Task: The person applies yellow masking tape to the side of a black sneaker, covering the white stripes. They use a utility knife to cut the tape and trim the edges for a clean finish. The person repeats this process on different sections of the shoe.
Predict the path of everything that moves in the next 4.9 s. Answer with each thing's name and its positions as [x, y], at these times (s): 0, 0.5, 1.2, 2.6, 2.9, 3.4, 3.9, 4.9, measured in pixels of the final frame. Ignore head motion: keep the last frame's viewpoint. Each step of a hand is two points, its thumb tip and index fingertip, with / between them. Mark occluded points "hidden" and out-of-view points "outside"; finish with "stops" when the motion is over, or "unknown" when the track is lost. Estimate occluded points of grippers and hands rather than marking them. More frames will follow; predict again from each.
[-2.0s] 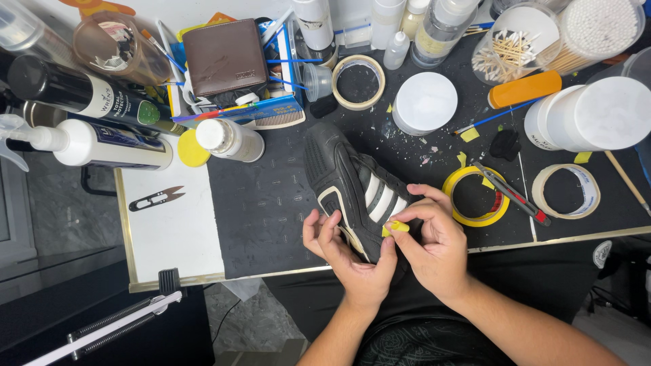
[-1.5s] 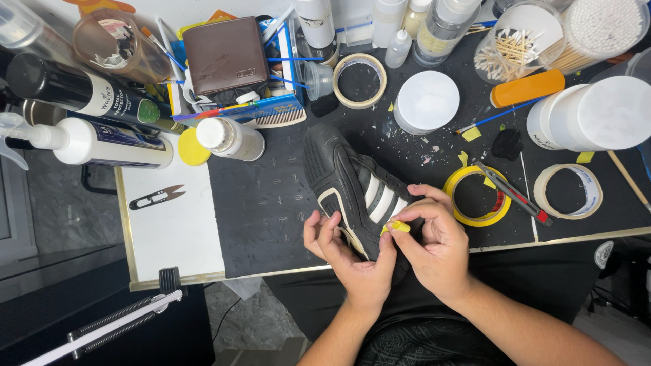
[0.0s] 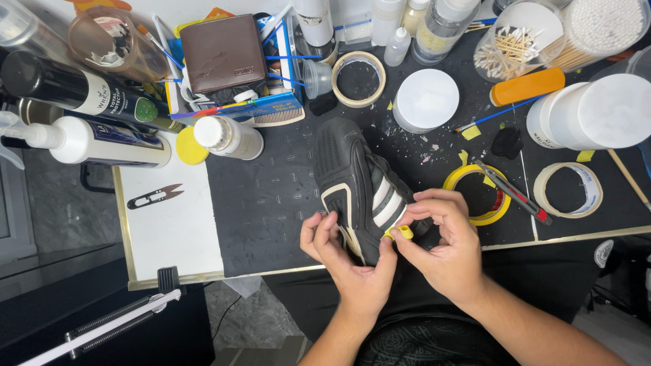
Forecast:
black sneaker with white stripes: [361, 193] [361, 193] [358, 200] [357, 202] [358, 202] [359, 202] [360, 201] [372, 201]
left hand: [386, 239]/[330, 212] [377, 240]/[326, 208] [385, 238]/[323, 212] [381, 241]/[322, 215] [380, 241]/[323, 216] [379, 241]/[324, 216] [380, 242]/[325, 217] [373, 231]/[331, 196]
right hand: [396, 233]/[410, 208] [400, 235]/[410, 215] [409, 228]/[416, 213] [410, 219]/[416, 205] [413, 219]/[414, 210] [412, 219]/[423, 214] [408, 214]/[426, 208] [408, 214]/[407, 211]

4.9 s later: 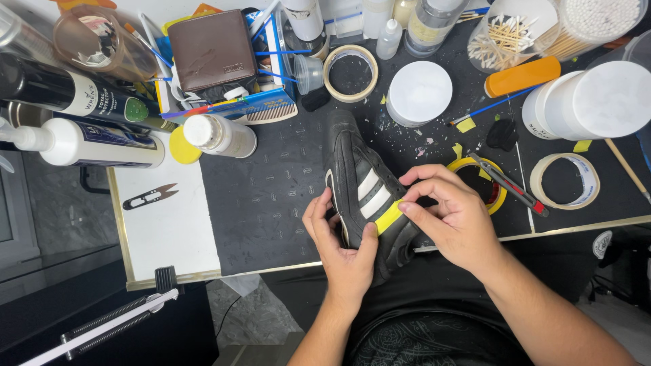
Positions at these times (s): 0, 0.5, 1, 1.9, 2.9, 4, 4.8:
black sneaker with white stripes: [369, 193] [368, 193] [368, 194] [371, 192] [372, 188] [372, 191] [375, 214]
strip of yellow masking tape: [388, 218] [388, 217] [392, 216] [395, 211] [391, 204] [386, 202] [359, 209]
left hand: [371, 224]/[328, 189] [372, 224]/[327, 190] [375, 228]/[329, 194] [374, 224]/[332, 188] [372, 221]/[333, 177] [366, 230]/[369, 220] [358, 216]/[343, 168]
right hand: [405, 206]/[405, 203] [409, 205]/[407, 202] [405, 201]/[408, 200] [394, 208]/[398, 178] [386, 218]/[389, 177] [402, 187]/[397, 163] [373, 177]/[365, 157]

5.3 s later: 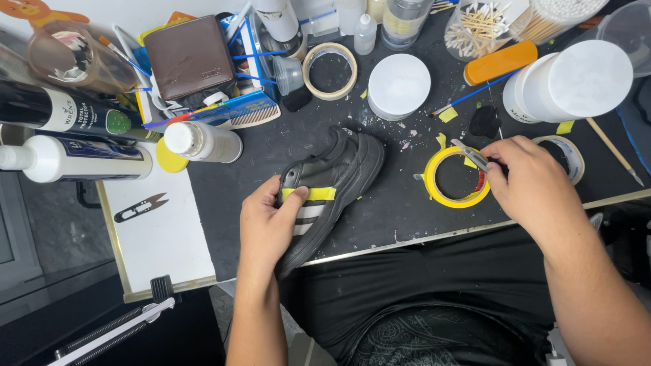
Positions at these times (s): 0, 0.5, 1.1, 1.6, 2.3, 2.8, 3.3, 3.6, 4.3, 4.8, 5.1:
strip of yellow masking tape: [313, 194] [323, 197] [322, 197] [323, 198] [325, 199] [324, 199] [325, 199] [325, 199] [328, 203] [322, 188] [326, 180]
grey and red utility knife: [486, 165] [478, 168] [348, 200] [351, 200] [355, 201] [360, 201] [364, 202] [368, 203] [354, 210] [346, 225] [343, 241]
left hand: [304, 190]/[306, 185] [300, 186]/[300, 200] [307, 196]/[310, 193] [309, 198]/[312, 193] [311, 198]/[313, 195] [310, 198]/[313, 197] [311, 198]/[312, 197] [310, 198]/[312, 198] [314, 202]/[316, 198] [299, 190]/[302, 192] [300, 189]/[302, 191]
right hand: [487, 168]/[488, 153] [457, 171]/[463, 153] [355, 210]/[349, 196] [356, 211]/[348, 196] [359, 211]/[353, 196] [366, 211]/[359, 196] [372, 211]/[365, 197] [375, 211]/[368, 198] [359, 217]/[353, 202] [348, 232]/[347, 216] [335, 231]/[336, 219]

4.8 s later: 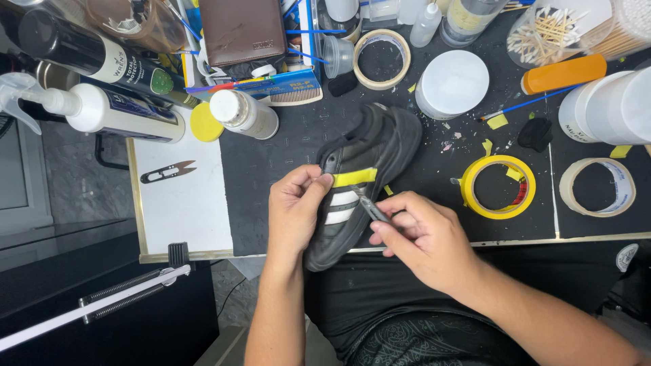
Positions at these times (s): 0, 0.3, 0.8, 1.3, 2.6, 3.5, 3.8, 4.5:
strip of yellow masking tape: [354, 178] [359, 170] [361, 171] [364, 173] [367, 175] [362, 177] [365, 179] [364, 173]
grey and red utility knife: [382, 219] [378, 234] [378, 234] [380, 237] [390, 249] [378, 211] [383, 212] [386, 195]
left hand: [329, 176]/[332, 179] [332, 176]/[333, 178] [334, 174]/[337, 181] [340, 176]/[340, 183] [342, 178]/[343, 182] [342, 204]/[332, 173] [346, 206]/[336, 175] [345, 186]/[344, 169]
right hand: [379, 226]/[379, 209] [365, 223]/[367, 211] [362, 221]/[367, 212] [363, 221]/[372, 217] [370, 229]/[373, 229] [375, 218]/[369, 200] [373, 216]/[353, 190] [379, 201]/[357, 176]

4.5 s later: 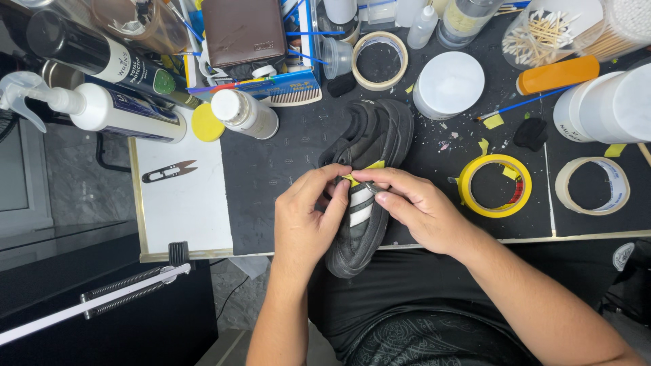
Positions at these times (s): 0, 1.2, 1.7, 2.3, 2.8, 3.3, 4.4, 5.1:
black sneaker with white stripes: [366, 181] [365, 182] [365, 183] [361, 178] [392, 181] [390, 186] stops
strip of yellow masking tape: [364, 172] [365, 174] [362, 178] [357, 167] [384, 174] stops
grey and red utility knife: [387, 193] [397, 207] [394, 171] [458, 171] [465, 177] [444, 185] [464, 167] [462, 168]
small yellow tape offcut: hidden hidden [357, 164] [418, 162] hidden hidden hidden hidden
left hand: [346, 184]/[345, 168] [341, 177]/[338, 172] [347, 183]/[334, 167] [354, 177]/[325, 136] [388, 184]/[386, 133] stops
right hand: [379, 199]/[357, 175] [375, 208]/[363, 178] [365, 172]/[369, 167] [438, 179]/[434, 168] [432, 189]/[436, 167] [435, 197]/[433, 175] [429, 200]/[405, 179] [429, 199]/[407, 179]

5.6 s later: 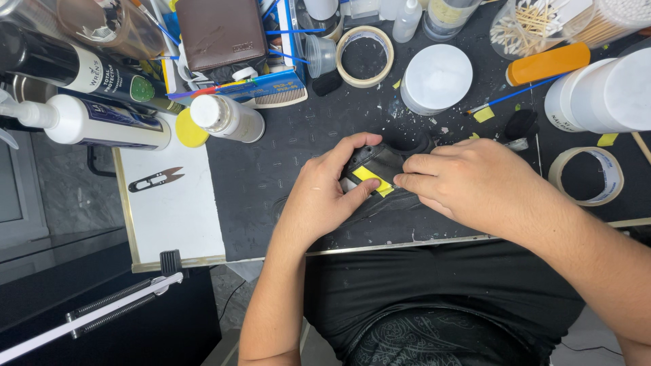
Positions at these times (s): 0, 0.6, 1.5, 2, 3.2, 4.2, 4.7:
grey and red utility knife: [456, 165] [461, 165] [466, 170] [427, 193] [417, 194] [537, 183] [538, 173]
right hand: [423, 197]/[395, 177] [428, 195]/[403, 178] [432, 195]/[418, 181] [393, 206]/[387, 193] [412, 202]/[413, 181] [499, 178]/[506, 164] [502, 168]/[509, 157]

